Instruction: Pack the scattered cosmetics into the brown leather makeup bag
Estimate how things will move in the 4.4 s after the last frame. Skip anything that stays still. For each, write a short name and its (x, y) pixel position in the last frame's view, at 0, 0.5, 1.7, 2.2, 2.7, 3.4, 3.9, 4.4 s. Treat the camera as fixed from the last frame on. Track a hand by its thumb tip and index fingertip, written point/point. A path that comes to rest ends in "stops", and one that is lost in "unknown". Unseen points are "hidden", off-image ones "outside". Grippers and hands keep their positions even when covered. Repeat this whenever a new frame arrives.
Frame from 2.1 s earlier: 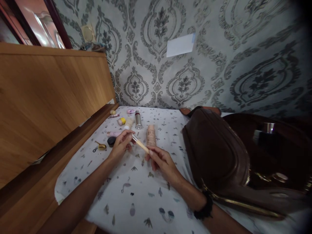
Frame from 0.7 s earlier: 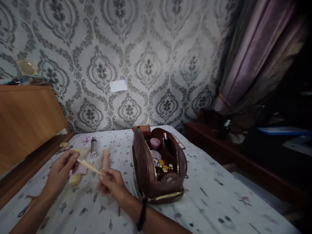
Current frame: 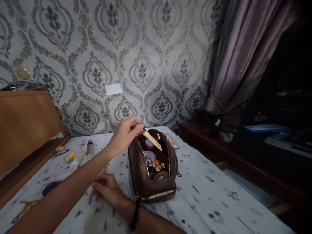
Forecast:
cream-handled makeup brush: (152, 139) (162, 145) (164, 145) hidden hidden hidden hidden hidden
long peach cosmetic tube: (101, 161) (101, 161) (101, 161) (101, 161) (101, 161) (101, 161) (100, 167) (96, 168)
left hand: (144, 125)/(142, 128) (162, 135)/(157, 138) (163, 140)/(164, 144) (163, 141)/(164, 146) (162, 142)/(164, 140) (101, 165)/(106, 162) (89, 176)/(91, 174) (88, 178)/(90, 177)

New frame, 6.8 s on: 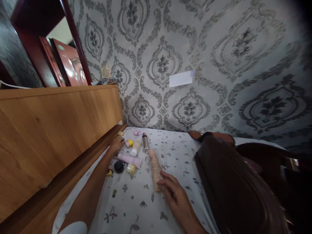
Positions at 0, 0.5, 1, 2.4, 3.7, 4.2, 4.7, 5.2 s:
small pink lip gloss tube: hidden hidden hidden (154, 174) (145, 175) (150, 171) (146, 173) (149, 176)
left hand: (125, 141)/(124, 139) (127, 140)/(124, 141) (123, 138)/(122, 136) (153, 181)/(153, 175) (150, 175)/(151, 174) (165, 164)/(160, 166) (159, 165)/(156, 167) (160, 169)/(158, 169)
right hand: (162, 184)/(156, 186) (162, 185)/(157, 186) (162, 184)/(156, 186) (162, 178)/(159, 174) (160, 184)/(158, 182) (158, 179)/(160, 179) (157, 179)/(157, 175) (160, 182)/(159, 177)

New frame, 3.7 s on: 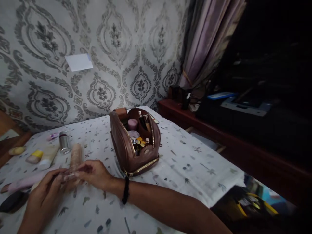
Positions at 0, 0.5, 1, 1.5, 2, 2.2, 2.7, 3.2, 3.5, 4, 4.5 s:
small pink lip gloss tube: (70, 175) (78, 167) (78, 168) (81, 167) (85, 166) (83, 164) (73, 164) (74, 165) (72, 166) (76, 164) (79, 167)
left hand: (62, 174)/(66, 172) (72, 154)/(75, 157) (70, 158)/(73, 161) (72, 161)/(75, 161) (76, 163)/(78, 168) (71, 162)/(73, 169) (63, 160)/(69, 158) (63, 158)/(66, 158) (63, 160)/(63, 158) (69, 158)/(67, 157) (72, 159)/(71, 160)
right hand: (69, 176)/(75, 173) (73, 172)/(77, 169) (73, 172)/(75, 167) (76, 172)/(76, 168) (78, 170)/(78, 166) (78, 169)/(80, 163) (77, 165)/(80, 163) (79, 168)/(82, 164) (80, 170)/(82, 165) (83, 163)/(83, 172) (79, 171)/(84, 172)

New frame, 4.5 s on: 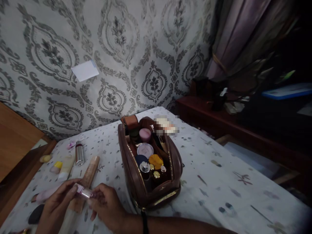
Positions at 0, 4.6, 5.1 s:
small pink lip gloss tube: (85, 192) hidden (149, 177)
left hand: (78, 185)/(79, 180) (147, 179)/(156, 186) (134, 174)/(151, 168)

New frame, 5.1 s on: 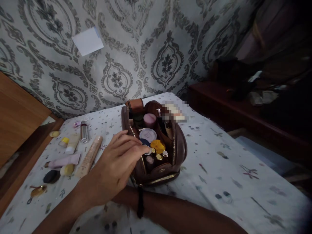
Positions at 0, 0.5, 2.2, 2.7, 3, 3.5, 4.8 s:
gold metal hair clip: (38, 190) (38, 190) (13, 190) (69, 171) (69, 172) (73, 169) (82, 152)
left hand: (135, 155)/(154, 151) (100, 169)/(109, 164) (12, 187)/(28, 177) (64, 163)/(78, 164) (67, 163)/(81, 163) (69, 163)/(82, 159) (82, 155)/(83, 146)

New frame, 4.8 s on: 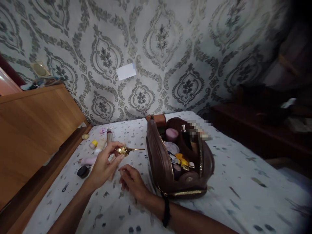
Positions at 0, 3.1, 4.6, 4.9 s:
gold metal hair clip: (124, 151) (188, 146) stops
long peach cosmetic tube: (111, 158) (111, 158) (121, 152) (121, 154)
left hand: (122, 153)/(123, 147) (180, 135)/(184, 135) (119, 159)/(119, 151) (120, 159)/(118, 152)

